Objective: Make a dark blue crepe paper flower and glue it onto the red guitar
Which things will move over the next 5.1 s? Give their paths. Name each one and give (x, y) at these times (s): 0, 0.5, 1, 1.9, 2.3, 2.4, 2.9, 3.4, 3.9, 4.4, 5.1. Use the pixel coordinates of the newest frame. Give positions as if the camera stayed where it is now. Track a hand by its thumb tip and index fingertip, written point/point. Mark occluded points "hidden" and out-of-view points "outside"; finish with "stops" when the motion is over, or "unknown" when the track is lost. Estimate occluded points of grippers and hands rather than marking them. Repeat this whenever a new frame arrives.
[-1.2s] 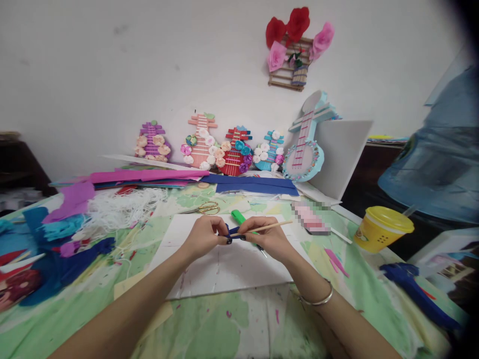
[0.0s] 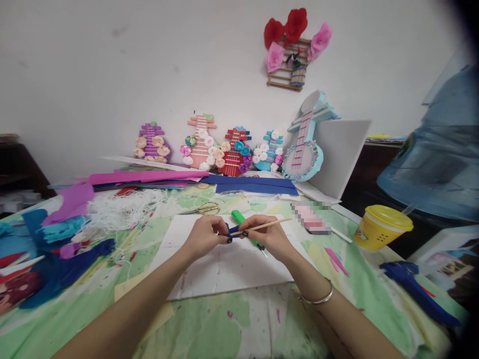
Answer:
dark blue crepe paper flower: (234, 233) (233, 230) (234, 229) (239, 239) (241, 242) (242, 242) (243, 241) (237, 232) (240, 233) (241, 247) (241, 242)
thin wooden stick: (262, 226) (256, 221) (252, 219) (272, 203) (273, 210) (255, 209) (256, 208) (249, 212) (247, 215) (253, 221) (256, 220)
left hand: (230, 239)/(227, 237) (231, 237)/(228, 234) (232, 236)/(229, 233) (233, 243)/(234, 241) (234, 246)/(236, 244) (234, 246)/(236, 244) (235, 244)/(236, 243) (240, 240)/(240, 239) (239, 240)/(236, 243) (240, 234)/(240, 224) (242, 231)/(233, 225)
right hand: (243, 233)/(242, 229) (250, 220)/(248, 218) (251, 216)/(251, 219) (270, 211)/(264, 206) (262, 215)/(273, 191) (256, 221)/(260, 202) (261, 223)/(259, 224) (246, 231)/(245, 227) (245, 233)/(248, 231) (240, 235)/(246, 233) (244, 234)/(248, 230)

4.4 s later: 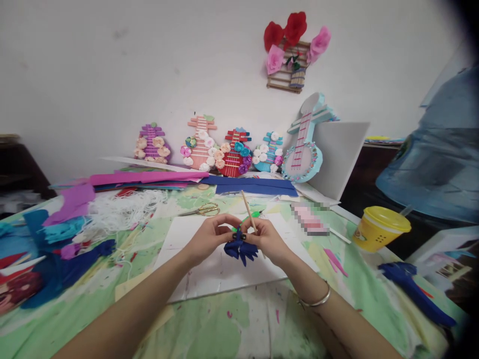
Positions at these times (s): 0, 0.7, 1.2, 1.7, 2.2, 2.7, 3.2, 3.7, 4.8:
dark blue crepe paper flower: (240, 247) (240, 242) (237, 239) (237, 238) (232, 242) (231, 245) (227, 246) (230, 243) (233, 239)
thin wooden stick: (252, 221) (255, 221) (255, 218) (247, 220) (239, 221) (241, 225) stops
left hand: (239, 234)/(239, 225) (241, 232)/(233, 226) (236, 235)/(231, 223) (233, 233)/(229, 222) (236, 228)/(237, 228) (234, 228)/(237, 224) (233, 221)/(235, 227) (232, 227)/(234, 223) (235, 231)/(236, 225)
right hand: (240, 236)/(245, 234) (243, 235)/(247, 231) (244, 238)/(246, 236) (246, 236)/(248, 234) (243, 235)/(245, 236) (248, 223)/(245, 228) stops

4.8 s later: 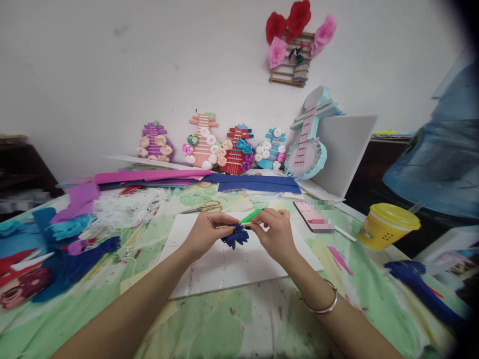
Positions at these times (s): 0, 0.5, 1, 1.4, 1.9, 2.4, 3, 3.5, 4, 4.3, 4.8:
dark blue crepe paper flower: (236, 236) (237, 235) (234, 237) (234, 239) (232, 246) (232, 227) (235, 234) (235, 237) (233, 236) (235, 235) (236, 246)
thin wooden stick: (242, 224) (245, 226) (248, 227) (248, 226) (254, 222) (238, 197) (243, 205) (241, 208) (238, 207) (239, 208) (252, 219)
left hand: (238, 229)/(238, 222) (238, 231)/(241, 224) (237, 229)/(240, 226) (234, 233)/(238, 231) (232, 240)/(234, 235) (230, 222)/(219, 219) (236, 229)/(225, 224) (235, 234)/(223, 227) (231, 233)/(221, 225) (232, 234)/(221, 226) (236, 246)/(224, 234)
right hand: (250, 222)/(254, 227) (244, 223)/(252, 234) (243, 226)/(252, 230) (242, 229)/(247, 230) (242, 233)/(244, 236) (246, 226)/(241, 224) (244, 231)/(244, 234) (245, 233)/(247, 237) (243, 229)/(242, 230) (245, 224)/(243, 219) (242, 224)/(242, 229)

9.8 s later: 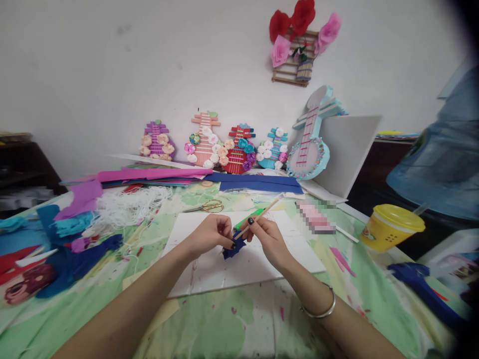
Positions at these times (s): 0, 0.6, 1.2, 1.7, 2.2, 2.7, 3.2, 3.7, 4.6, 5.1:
dark blue crepe paper flower: (234, 245) (234, 246) (233, 246) (233, 246) (234, 246) (237, 246) (239, 248) (239, 233) (239, 240) (240, 242)
thin wooden stick: (259, 216) (259, 217) (258, 217) (258, 217) (258, 217) (254, 220) (261, 213) (275, 197) (248, 211) (245, 210)
left hand: (233, 247)/(224, 236) (233, 247)/(225, 236) (233, 247)/(225, 235) (233, 247)/(228, 236) (234, 248)/(228, 236) (238, 246)/(230, 236) (240, 248)/(231, 239) (234, 231)/(228, 224) (236, 236)/(232, 227) (238, 238)/(234, 229)
right hand: (248, 220)/(240, 230) (249, 220)/(240, 230) (249, 219)/(240, 230) (248, 220)/(240, 230) (248, 220)/(241, 231) (247, 222)/(247, 227) (256, 212)/(258, 220) (273, 211)/(271, 189) (248, 232)/(249, 228) (249, 232)/(252, 231)

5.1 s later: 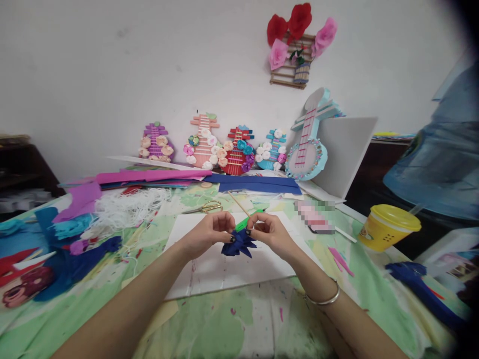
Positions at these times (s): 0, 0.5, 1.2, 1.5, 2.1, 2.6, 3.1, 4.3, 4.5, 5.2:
dark blue crepe paper flower: (239, 243) (238, 243) (239, 238) (240, 242) (239, 232) (243, 240) (243, 238) (247, 240) (245, 244) (246, 240)
thin wooden stick: (244, 211) (246, 218) (246, 214) (247, 217) (254, 220) (248, 214) (252, 211) (254, 210) (252, 212) (257, 219)
left hand: (237, 239)/(233, 230) (242, 241)/(242, 235) (242, 227)/(233, 224) (243, 228)/(235, 229) (235, 215)/(230, 221) (241, 222)/(233, 226) (243, 231)/(235, 227) (240, 229)/(237, 225) (242, 232)/(240, 226) (243, 234)/(239, 228)
right hand: (247, 233)/(250, 232) (241, 232)/(246, 236) (240, 233)/(247, 230) (240, 230)/(248, 231) (245, 232)/(246, 220) (241, 232)/(247, 231) stops

